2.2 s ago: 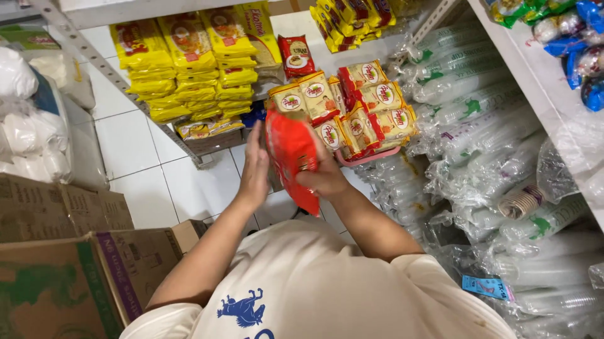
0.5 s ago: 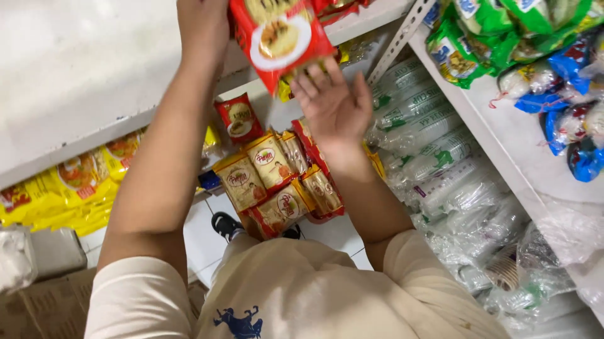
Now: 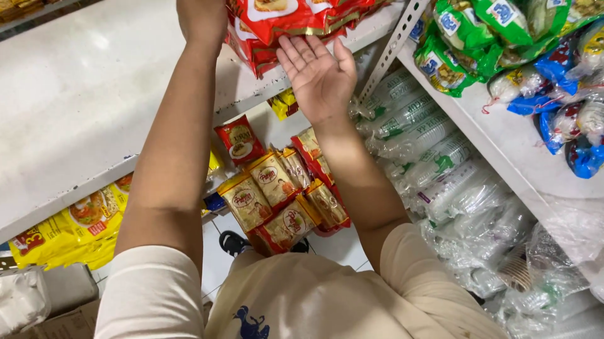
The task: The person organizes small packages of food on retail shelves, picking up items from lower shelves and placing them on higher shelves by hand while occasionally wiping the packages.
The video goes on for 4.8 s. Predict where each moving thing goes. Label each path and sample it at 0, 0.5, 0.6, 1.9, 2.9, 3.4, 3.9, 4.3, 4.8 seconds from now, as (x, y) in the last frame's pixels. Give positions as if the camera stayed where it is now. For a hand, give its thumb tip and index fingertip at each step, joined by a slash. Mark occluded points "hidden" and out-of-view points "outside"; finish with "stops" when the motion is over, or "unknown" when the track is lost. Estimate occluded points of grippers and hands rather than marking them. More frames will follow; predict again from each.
red Urai noodle packet: (277, 11) hidden hidden outside stops
red Urai noodle packet: (240, 140) (240, 140) (240, 140) (255, 159) (230, 271) outside outside outside outside
left hand: outside (226, 57)/(226, 64) (255, 134)/(243, 136) (248, 158)/(241, 156) (206, 272)/(195, 264) outside outside outside outside
right hand: (340, 41)/(306, 32) (334, 91)/(319, 80) (323, 114)/(312, 111) (262, 151)/(263, 140) (232, 252)/(224, 236) outside outside outside outside

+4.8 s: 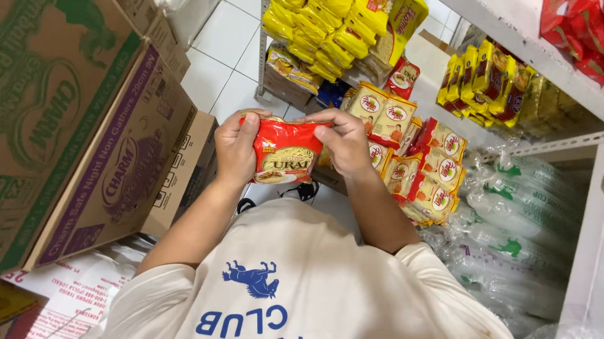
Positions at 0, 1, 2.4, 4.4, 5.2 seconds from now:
red Urai noodle packet: (286, 153) (284, 126) (329, 116) hidden hidden
left hand: (254, 116)/(269, 117) (252, 139)/(287, 118) (371, 186)/(380, 128) unknown
right hand: (317, 129)/(309, 119) (254, 175)/(253, 133) (363, 137)/(329, 103) outside (537, 142)/(527, 132)

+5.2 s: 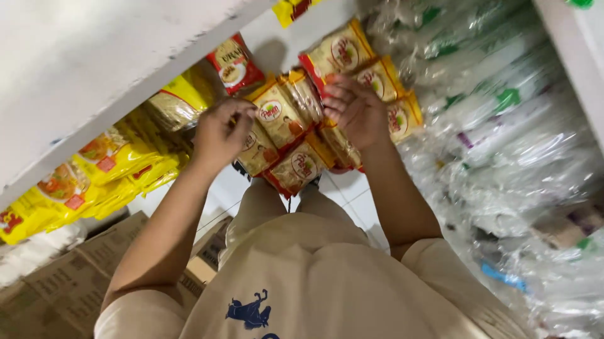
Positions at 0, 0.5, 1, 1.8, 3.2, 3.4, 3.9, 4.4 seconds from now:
red Urai noodle packet: (233, 64) (222, 92) (240, 102) (264, 156) (157, 331) outside outside outside
left hand: (249, 113)/(251, 109) (228, 69)/(222, 55) (257, 80)/(243, 69) (258, 179)/(254, 166) outside outside outside outside
right hand: (354, 84)/(335, 78) (269, 144)/(258, 137) (258, 107)/(253, 108) (251, 170)/(256, 135) outside outside outside outside

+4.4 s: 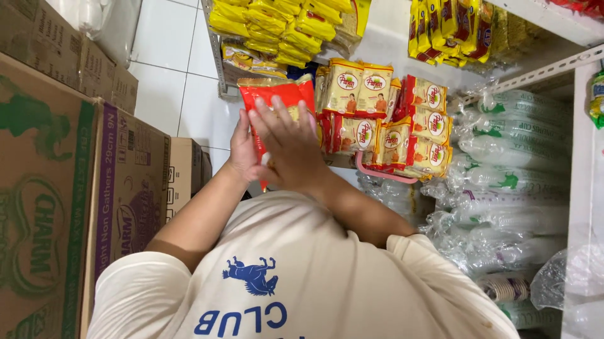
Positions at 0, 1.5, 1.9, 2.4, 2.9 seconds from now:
red Urai noodle packet: (277, 127) (476, 83) (510, 52) (496, 76) (521, 70)
left hand: (239, 109)/(277, 103) (499, 98)/(504, 41) (525, 72)/(503, 24) (483, 52)/(480, 49) (531, 76)/(507, 40)
right hand: (249, 168)/(259, 111) (482, 96)/(455, 61) (485, 80)/(521, 41) (516, 68)/(512, 46) (567, 48)/(540, 51)

